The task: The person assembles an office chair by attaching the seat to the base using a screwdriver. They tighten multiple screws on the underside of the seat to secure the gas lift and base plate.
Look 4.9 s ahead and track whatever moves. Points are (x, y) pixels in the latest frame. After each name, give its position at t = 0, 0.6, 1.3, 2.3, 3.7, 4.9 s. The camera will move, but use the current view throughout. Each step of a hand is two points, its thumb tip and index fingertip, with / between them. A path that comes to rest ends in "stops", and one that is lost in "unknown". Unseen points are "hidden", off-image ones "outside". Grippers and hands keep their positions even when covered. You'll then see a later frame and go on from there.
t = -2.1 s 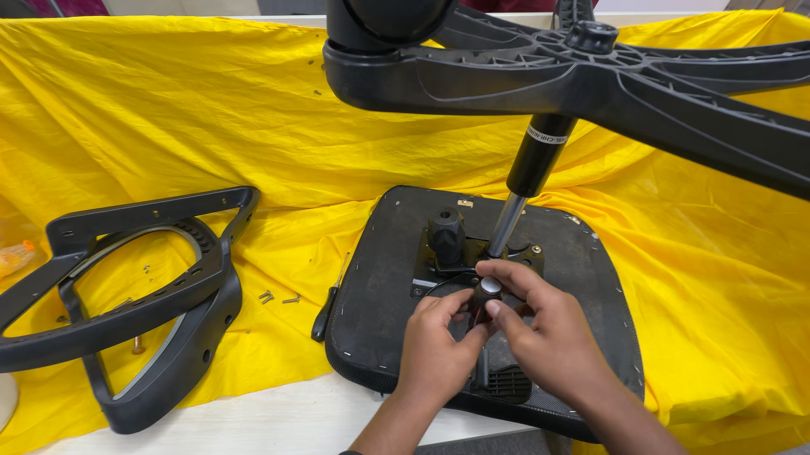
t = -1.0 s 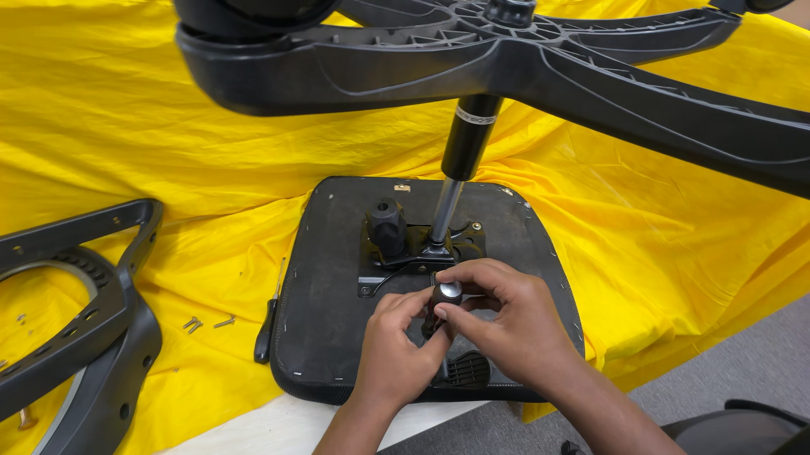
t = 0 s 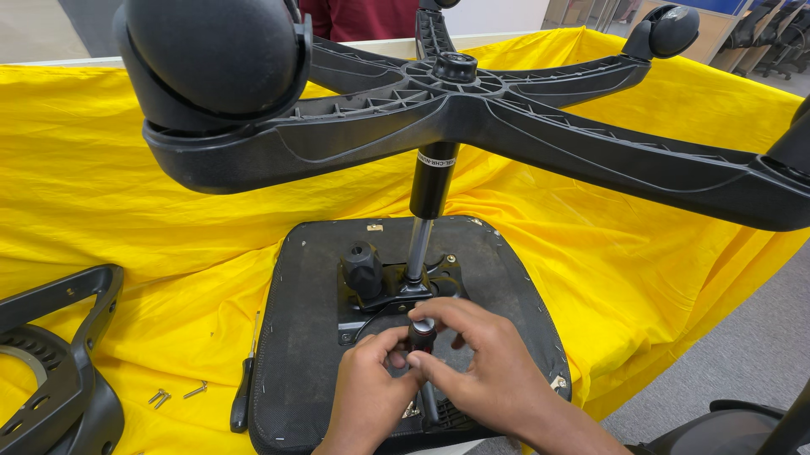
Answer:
left hand: (426, 367)/(417, 331) (434, 385)/(416, 333) (425, 373)/(418, 335) (428, 384)/(411, 336) (419, 373)/(404, 332) (419, 379)/(411, 331)
right hand: (421, 361)/(417, 314) (414, 363)/(418, 336) (423, 363)/(418, 327) (408, 368)/(414, 326) (406, 357)/(413, 326) (406, 367)/(403, 329)

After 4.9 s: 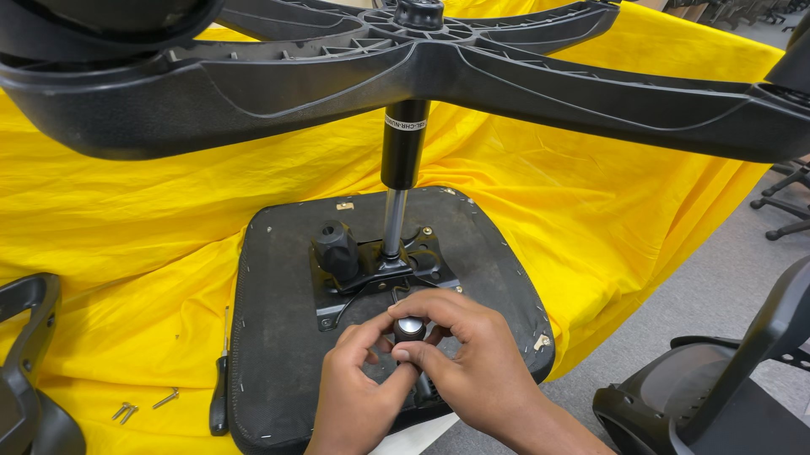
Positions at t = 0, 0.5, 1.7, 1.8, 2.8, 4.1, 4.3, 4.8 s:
left hand: (414, 362)/(402, 314) (407, 363)/(391, 320) (407, 368)/(399, 318) (409, 363)/(401, 317) (414, 363)/(409, 311) (428, 358)/(409, 310) (420, 349)/(409, 305) (429, 353)/(402, 310)
right hand: (401, 352)/(396, 313) (393, 360)/(390, 313) (405, 345)/(404, 310) (402, 345)/(404, 310) (410, 349)/(404, 318) (416, 343)/(413, 306) (425, 339)/(413, 301) (415, 348)/(407, 318)

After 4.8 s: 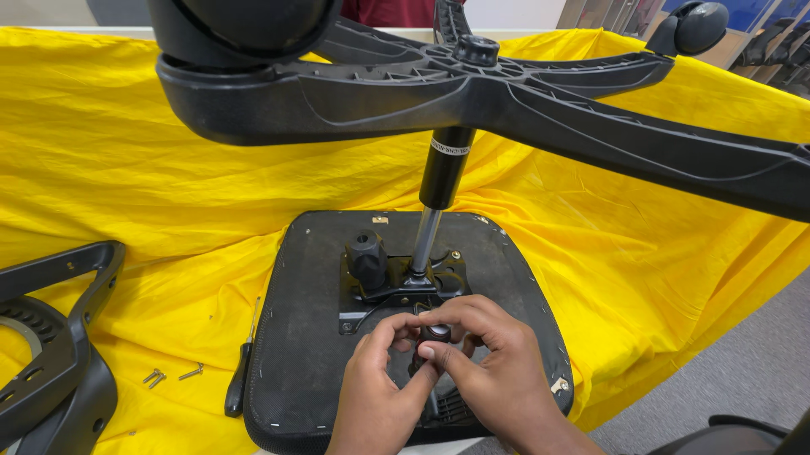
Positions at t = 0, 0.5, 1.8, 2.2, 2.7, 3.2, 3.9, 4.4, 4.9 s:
left hand: (439, 361)/(418, 317) (433, 359)/(419, 321) (443, 370)/(428, 336) (444, 376)/(429, 330) (446, 366)/(421, 343) (438, 369)/(420, 336) (434, 372)/(414, 330) (434, 367)/(412, 328) (432, 372)/(409, 339)

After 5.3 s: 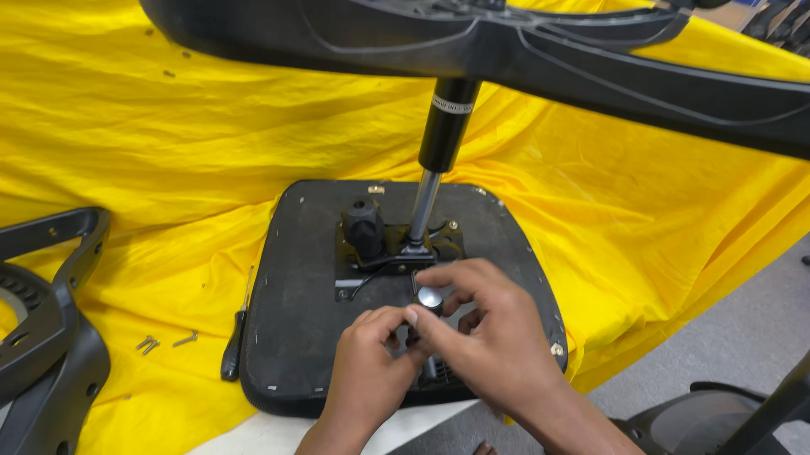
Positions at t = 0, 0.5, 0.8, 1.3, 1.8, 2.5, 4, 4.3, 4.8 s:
red and black screwdriver: (425, 306) (410, 321) (414, 311) (426, 307) (418, 318) (520, 299) (518, 279) (461, 304) (546, 279)
left hand: (434, 343)/(420, 320) (424, 340)/(414, 321) (426, 334)/(409, 318) (434, 341)/(414, 313) (433, 343)/(417, 325) (394, 369)/(376, 328) (243, 357)/(233, 343) (326, 359)/(313, 335) (373, 375)/(362, 333)
right hand: (417, 318)/(423, 281) (417, 334)/(400, 296) (407, 322)/(416, 292) (413, 318)/(429, 281) (415, 320)/(421, 292) (543, 285)/(548, 282) (550, 272)/(552, 266) (491, 313)/(495, 291) (568, 283)/(584, 271)

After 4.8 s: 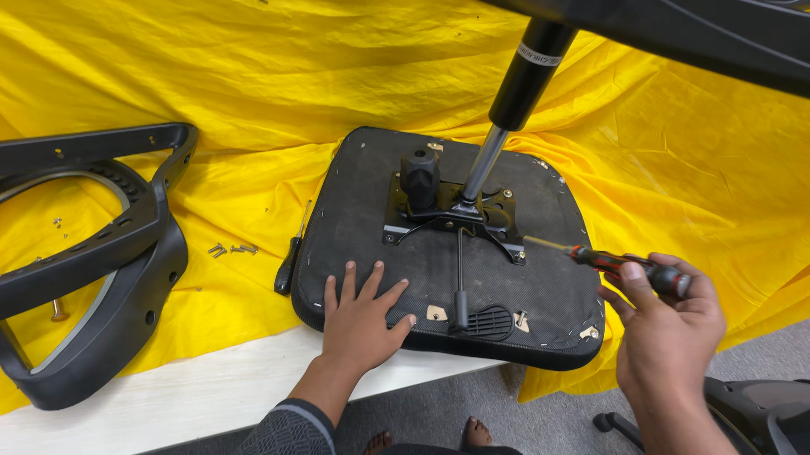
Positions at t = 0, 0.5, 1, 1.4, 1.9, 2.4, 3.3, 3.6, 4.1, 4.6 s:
red and black screwdriver: (607, 262) (558, 254) (559, 265) (574, 267) (596, 235) (586, 230) (560, 223) (561, 224) (566, 230) (579, 223)
black five-leg wheeled chair base with gas lift: (582, 10) (582, 10) outside outside outside outside stops
left hand: (411, 320)/(406, 281) (485, 190)/(451, 156) (532, 107)/(505, 72) (515, 115)/(509, 110) (508, 134)/(483, 90) (511, 268)/(512, 254) (522, 264)/(518, 259) (522, 265)/(517, 258) (571, 247)/(553, 238) (590, 240)/(576, 217)
right hand: (632, 269)/(652, 260) (588, 246)/(591, 238) (589, 256)/(587, 250) (606, 258)/(607, 252) (608, 232)/(615, 218) (595, 230)/(602, 217) (572, 231)/(582, 195) (581, 214)/(590, 180) (586, 225)/(578, 202) (601, 222)/(594, 194)

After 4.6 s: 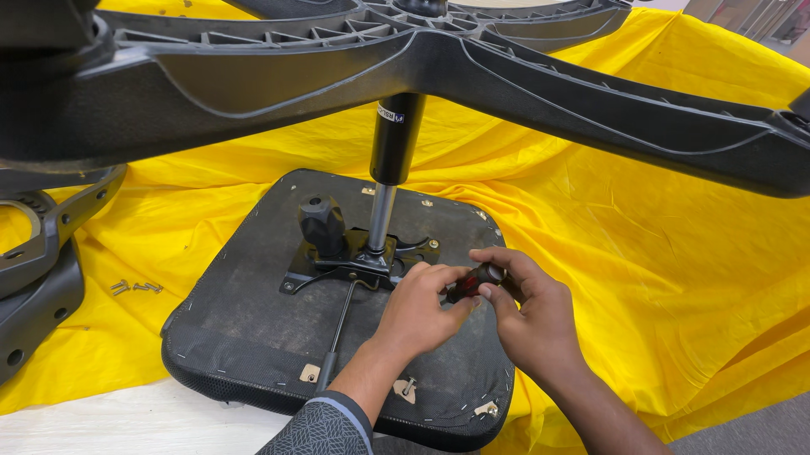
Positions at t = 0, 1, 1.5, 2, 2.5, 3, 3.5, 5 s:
right hand: (482, 287)/(476, 256) (473, 280)/(489, 260) (465, 282)/(488, 254) (477, 282)/(489, 242) (477, 284)/(485, 257) (472, 283)/(485, 261) (469, 281)/(486, 261) (477, 276)/(477, 243)

